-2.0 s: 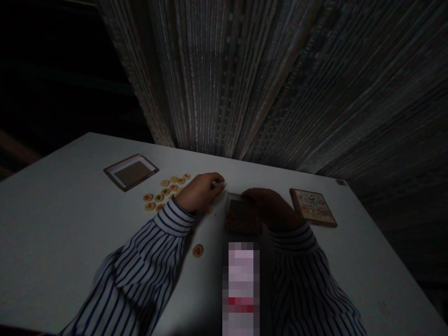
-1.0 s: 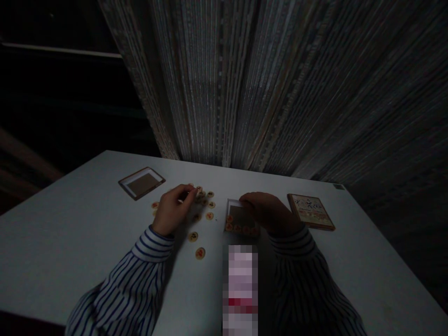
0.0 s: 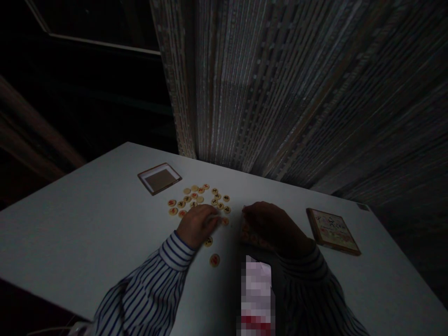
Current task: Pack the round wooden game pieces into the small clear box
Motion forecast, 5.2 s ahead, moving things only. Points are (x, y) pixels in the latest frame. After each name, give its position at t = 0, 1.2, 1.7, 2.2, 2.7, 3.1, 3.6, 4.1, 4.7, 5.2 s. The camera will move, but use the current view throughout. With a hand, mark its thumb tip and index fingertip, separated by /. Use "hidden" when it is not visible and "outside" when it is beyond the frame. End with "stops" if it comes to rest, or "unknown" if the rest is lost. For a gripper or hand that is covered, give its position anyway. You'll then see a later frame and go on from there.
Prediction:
round wooden game piece with red character: (225, 222) (225, 222) (226, 221) (228, 220) (233, 222) (232, 220) stops
left hand: (217, 217)/(218, 216) (225, 224)/(227, 217) (226, 222)/(229, 218) (227, 222)/(230, 216) (230, 226)/(235, 219) (231, 225)/(230, 216) (230, 223)/(230, 214) (232, 221)/(229, 214) (233, 220)/(232, 211) (231, 218)/(229, 214)
right hand: (247, 216)/(242, 214) (242, 226)/(239, 224) (241, 228)/(239, 225) (241, 223)/(240, 224) (235, 221)/(235, 225) (233, 218)/(232, 223) (234, 216)/(230, 220) (233, 216)/(235, 227) (233, 219)/(231, 212) (231, 219)/(232, 218)

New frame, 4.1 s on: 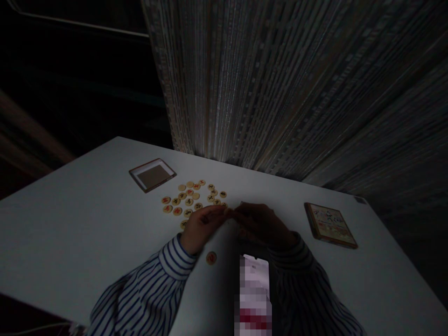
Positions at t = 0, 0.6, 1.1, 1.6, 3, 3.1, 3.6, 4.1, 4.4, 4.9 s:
round wooden game piece with red character: (230, 213) (227, 213) (228, 214) (227, 214) (229, 221) (229, 221) (237, 226) (251, 223) (255, 220) (247, 226)
left hand: (229, 217)/(226, 210) (230, 216)/(229, 207) (228, 215)/(226, 211) (225, 213)/(227, 207) (228, 221)/(227, 214) (227, 220)/(227, 214) (234, 223)/(233, 218) (249, 220)/(247, 215) (241, 219)/(237, 209) (239, 227)/(239, 216)
right hand: (230, 213)/(232, 224) (230, 215)/(227, 209) (227, 216)/(229, 214) (227, 216)/(230, 216) (232, 217)/(229, 222) (233, 218)/(229, 219) (234, 229)/(231, 220) (250, 224)/(249, 220) (256, 225)/(255, 220) (252, 225)/(254, 224)

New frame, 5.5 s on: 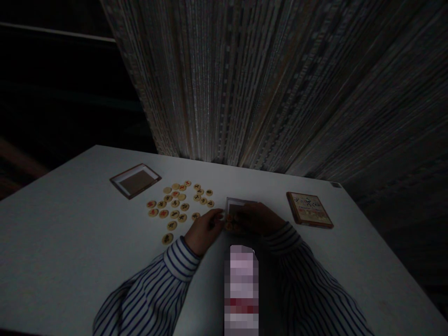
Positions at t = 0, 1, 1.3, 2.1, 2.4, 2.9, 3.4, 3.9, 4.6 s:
left hand: (223, 222)/(225, 212) (222, 222)/(224, 212) (222, 223)/(224, 213) (220, 219)/(223, 212) (217, 213)/(219, 214) (214, 216)/(214, 214) (179, 226)/(181, 221) (142, 233)/(143, 228) (145, 221)/(146, 211)
right hand: (237, 218)/(237, 219) (239, 219)/(234, 219) (239, 219)/(234, 218) (247, 208)/(245, 210) (247, 203)/(248, 207) (252, 206)/(247, 207) (247, 207)/(242, 207) (228, 211)/(225, 211) (198, 218)/(199, 217)

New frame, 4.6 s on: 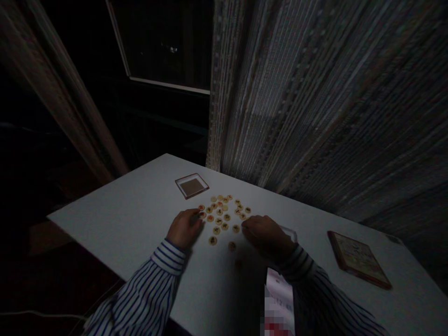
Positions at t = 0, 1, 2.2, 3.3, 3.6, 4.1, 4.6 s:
round wooden game piece with red character: (202, 216) (202, 215) (216, 219) (269, 239) (276, 241) (282, 243) (282, 239)
left hand: (201, 220)/(200, 212) (202, 217)/(203, 210) (216, 223)/(215, 215) (269, 245)/(268, 236) (276, 248)/(276, 235) (284, 244)/(281, 242) (283, 238)/(281, 237)
right hand: (245, 229)/(243, 230) (235, 228)/(234, 229) (252, 232)/(248, 230) (275, 240)/(271, 241) (282, 242)/(278, 242) (288, 245)/(281, 243) (287, 247)/(281, 238)

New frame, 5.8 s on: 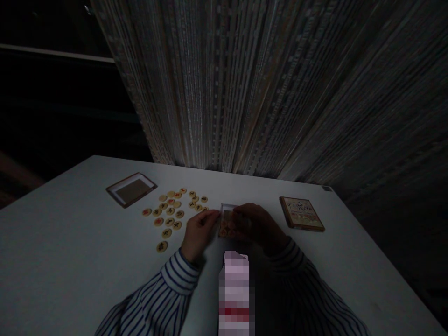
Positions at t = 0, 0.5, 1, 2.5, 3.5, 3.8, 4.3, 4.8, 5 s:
left hand: (219, 214)/(221, 213) (218, 221)/(218, 217) stops
right hand: (234, 218)/(233, 217) (240, 223)/(238, 219) (240, 225)/(238, 222) (240, 225)/(240, 227) (240, 227)/(236, 227) (240, 227)/(237, 228) (240, 227)/(236, 225) (247, 219)/(243, 217) (248, 218)/(245, 218)

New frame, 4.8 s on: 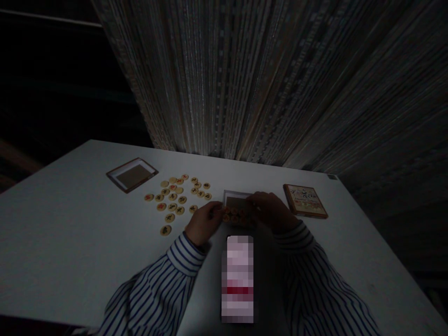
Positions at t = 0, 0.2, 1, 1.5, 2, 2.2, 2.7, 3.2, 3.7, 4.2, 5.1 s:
left hand: (223, 210)/(224, 206) (222, 210)/(223, 205) (223, 214)/(225, 207) (224, 214)/(226, 207) (220, 210)/(222, 209) (220, 211)/(221, 214) (220, 213)/(223, 212) (220, 214)/(223, 212) (220, 213)/(224, 210) (217, 212)/(218, 208) (148, 234)/(150, 230)
right hand: (251, 205)/(246, 204) (252, 204)/(249, 205) (254, 223)/(253, 211) (253, 222)/(250, 212) (260, 220)/(258, 213) (263, 220)/(259, 218) (260, 222)/(257, 221) (260, 222)/(257, 221) (259, 222)/(256, 219) (263, 222)/(258, 219) (257, 227)/(252, 222)

